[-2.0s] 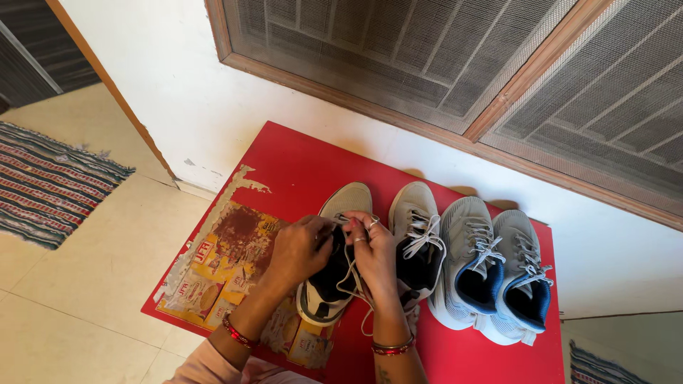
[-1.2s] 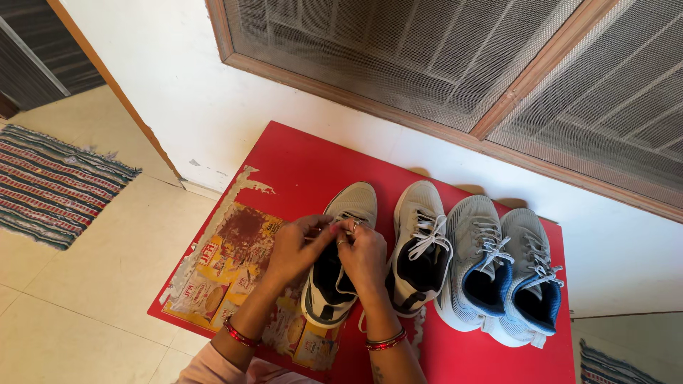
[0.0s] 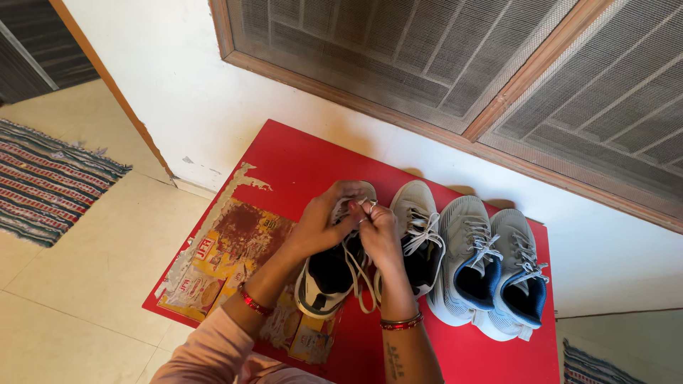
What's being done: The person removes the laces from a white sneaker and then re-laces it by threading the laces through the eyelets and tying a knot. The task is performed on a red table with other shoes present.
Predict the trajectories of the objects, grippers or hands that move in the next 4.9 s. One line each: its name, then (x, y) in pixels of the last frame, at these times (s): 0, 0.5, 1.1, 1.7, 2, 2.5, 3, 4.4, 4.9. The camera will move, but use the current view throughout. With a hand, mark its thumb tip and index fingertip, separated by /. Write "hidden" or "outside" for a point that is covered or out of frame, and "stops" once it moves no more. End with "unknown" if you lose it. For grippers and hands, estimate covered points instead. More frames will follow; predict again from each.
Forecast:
white shoelace: (354, 256) (389, 197) (339, 222) (353, 203) (361, 206) (361, 225) (351, 220) (365, 208) (361, 226)
left hand: (350, 216)/(356, 191) (330, 234)/(344, 203) (329, 238)/(334, 208) (328, 240)/(337, 213) (331, 241)/(342, 216) (337, 232)/(338, 221) (337, 235)/(342, 222) (337, 230)/(346, 208) (330, 220)/(334, 203)
right hand: (356, 209)/(348, 212) (540, 164)/(520, 163) (349, 222)/(350, 205) (380, 185)/(381, 182) (392, 184)/(394, 178) (386, 194)/(391, 177) (343, 209)/(349, 213) (381, 214)/(383, 209) (371, 242)/(379, 236)

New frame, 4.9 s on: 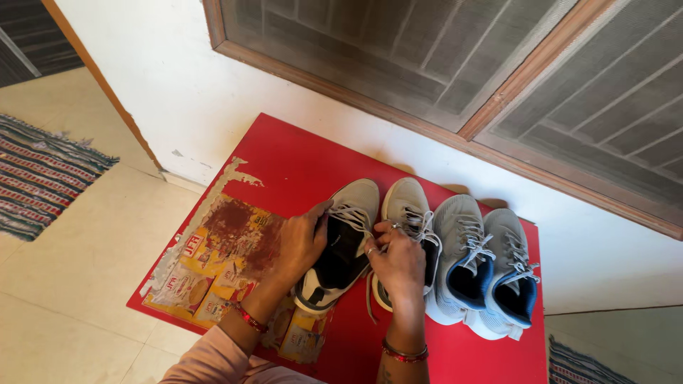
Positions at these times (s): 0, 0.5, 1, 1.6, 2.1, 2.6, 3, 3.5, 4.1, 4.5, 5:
white shoelace: (357, 224) (361, 219) (367, 215) (379, 228) (367, 237) stops
left hand: (326, 217)/(330, 200) (338, 228)/(349, 204) (331, 224)/(346, 202) (358, 239)/(369, 229) (343, 252)/(343, 244) (334, 241)/(332, 211) (328, 239)/(334, 209) (357, 252)/(357, 242) (355, 241)/(358, 236) (358, 242)/(360, 235) (351, 244)/(348, 232)
right hand: (367, 240)/(375, 234) (386, 228)/(389, 216) (395, 214)/(395, 215) (371, 249)/(374, 242) (366, 260)/(369, 252) (361, 263)/(370, 244) (362, 267)/(367, 246) (397, 245)/(387, 236) (380, 243)/(381, 239) (376, 242)/(376, 240) (356, 253)/(365, 241)

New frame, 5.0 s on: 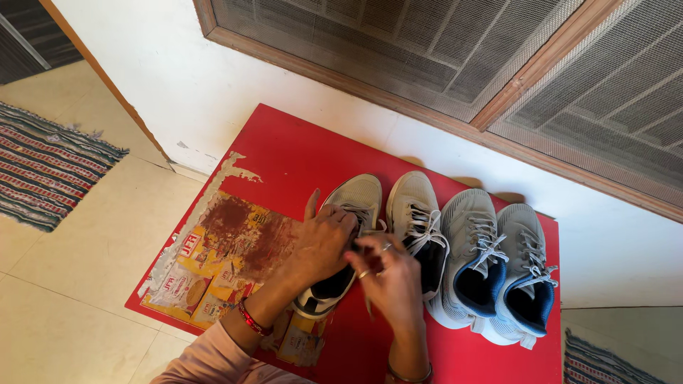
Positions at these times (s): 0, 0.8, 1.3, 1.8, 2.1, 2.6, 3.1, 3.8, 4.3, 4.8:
white sneaker with black heel trim: (337, 246) (332, 245) (327, 235) (330, 234) (329, 243) stops
white shoelace: (368, 229) (329, 233) (337, 232) (324, 263) (340, 260) (331, 256) (338, 284) (351, 238) (353, 236) (355, 233)
left hand: (350, 241)/(347, 228) (284, 244)/(288, 237) (306, 294)/(310, 299) (315, 254)/(322, 253) (334, 246)/(347, 212) (342, 237)/(342, 197) (332, 231)/(331, 218) (329, 221)/(335, 210) (335, 226)/(339, 216) (328, 219)/(331, 207)
right hand: (354, 251)/(363, 239) (362, 242)/(363, 235) (320, 271)/(328, 251) (309, 302)/(303, 300) (328, 316)/(313, 315) (319, 326)/(310, 323) (458, 282)/(461, 270) (349, 224)/(347, 215) (357, 220)/(361, 216) (378, 223)/(379, 218)

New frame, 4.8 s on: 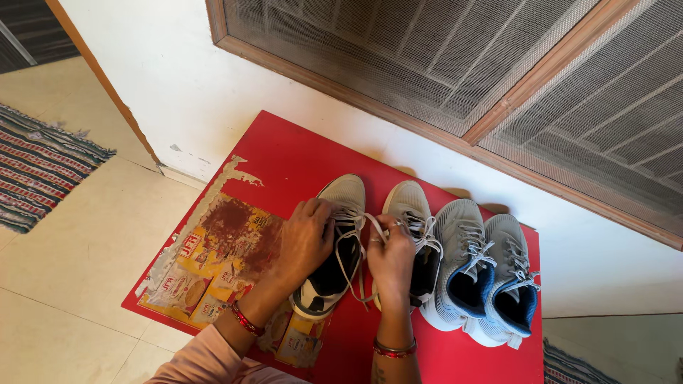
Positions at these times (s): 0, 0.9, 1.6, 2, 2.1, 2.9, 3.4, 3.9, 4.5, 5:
white shoelace: (354, 237) (343, 240) (340, 254) (363, 239) (359, 267) (345, 232) (341, 220) (340, 223) (339, 221) (341, 240)
left hand: (330, 222)/(333, 211) (327, 218)/(336, 210) (329, 223)/(332, 210) (324, 232)/(320, 219) (324, 232)/(321, 221) (315, 228)/(319, 218) (316, 229)/(320, 218) (316, 229)/(320, 217) (315, 222)/(323, 218) (318, 203)/(315, 211)
right hand: (377, 228)/(377, 223) (332, 261)/(342, 270) (326, 284)/(338, 295) (383, 256)/(379, 249) (400, 250)/(395, 245) (351, 244)/(350, 237) (330, 229)/(336, 217) (336, 233)/(340, 233) (332, 231)/(336, 229) (338, 266)/(367, 233)

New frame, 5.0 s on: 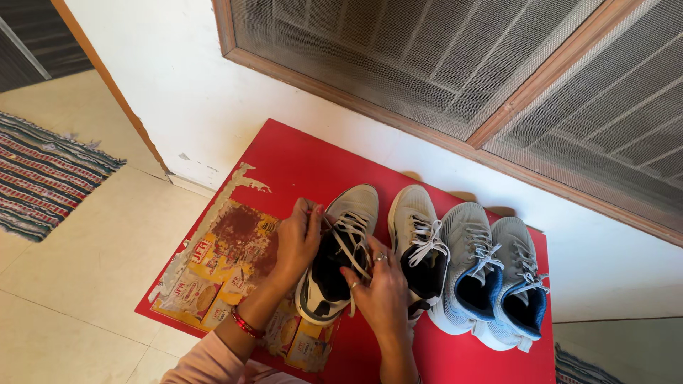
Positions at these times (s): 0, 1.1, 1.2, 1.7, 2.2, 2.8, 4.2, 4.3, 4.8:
white shoelace: (346, 243) (347, 251) (348, 251) (337, 242) (292, 195) (305, 196) (403, 265) (418, 272) (395, 272)
left hand: (323, 207)/(320, 215) (330, 224)/(311, 228) (329, 225)/(309, 235) (313, 207)/(314, 225) (234, 149)/(247, 166) (269, 170)/(280, 161) (332, 243)/(345, 207) (326, 242)/(339, 208) (328, 250)/(324, 233)
right hand: (343, 270)/(371, 236) (346, 292)/(364, 273) (350, 285)/(363, 272) (350, 263)/(368, 235) (364, 267)/(376, 241) (360, 269)/(375, 243) (556, 295)/(546, 298) (597, 321)/(585, 322) (520, 270)/(516, 278)

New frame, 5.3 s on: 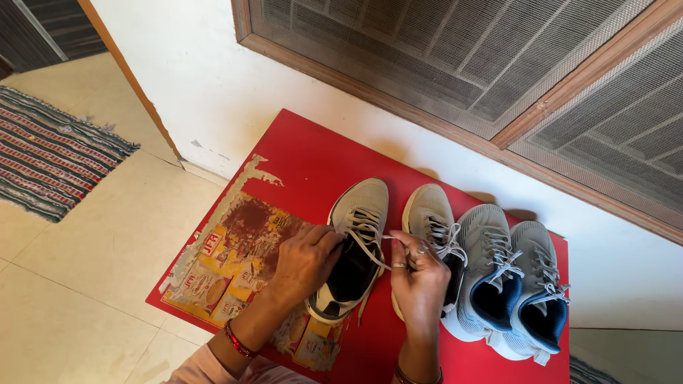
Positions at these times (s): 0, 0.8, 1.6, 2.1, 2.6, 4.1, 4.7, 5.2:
white shoelace: (369, 245) (360, 242) (363, 243) (373, 262) (378, 247) (379, 244) (382, 249) (376, 244)
left hand: (339, 245)/(340, 235) (343, 250)/(340, 210) (345, 254)/(338, 241) (353, 252)/(362, 236) (370, 222)/(374, 202) (370, 241)/(375, 232) (374, 230)/(381, 226) (370, 232)/(375, 218)
right hand: (398, 243)/(397, 233) (367, 248)/(370, 242) (377, 247)/(375, 238) (407, 252)/(401, 241) (443, 263)/(449, 252) (378, 255)/(394, 232) stops

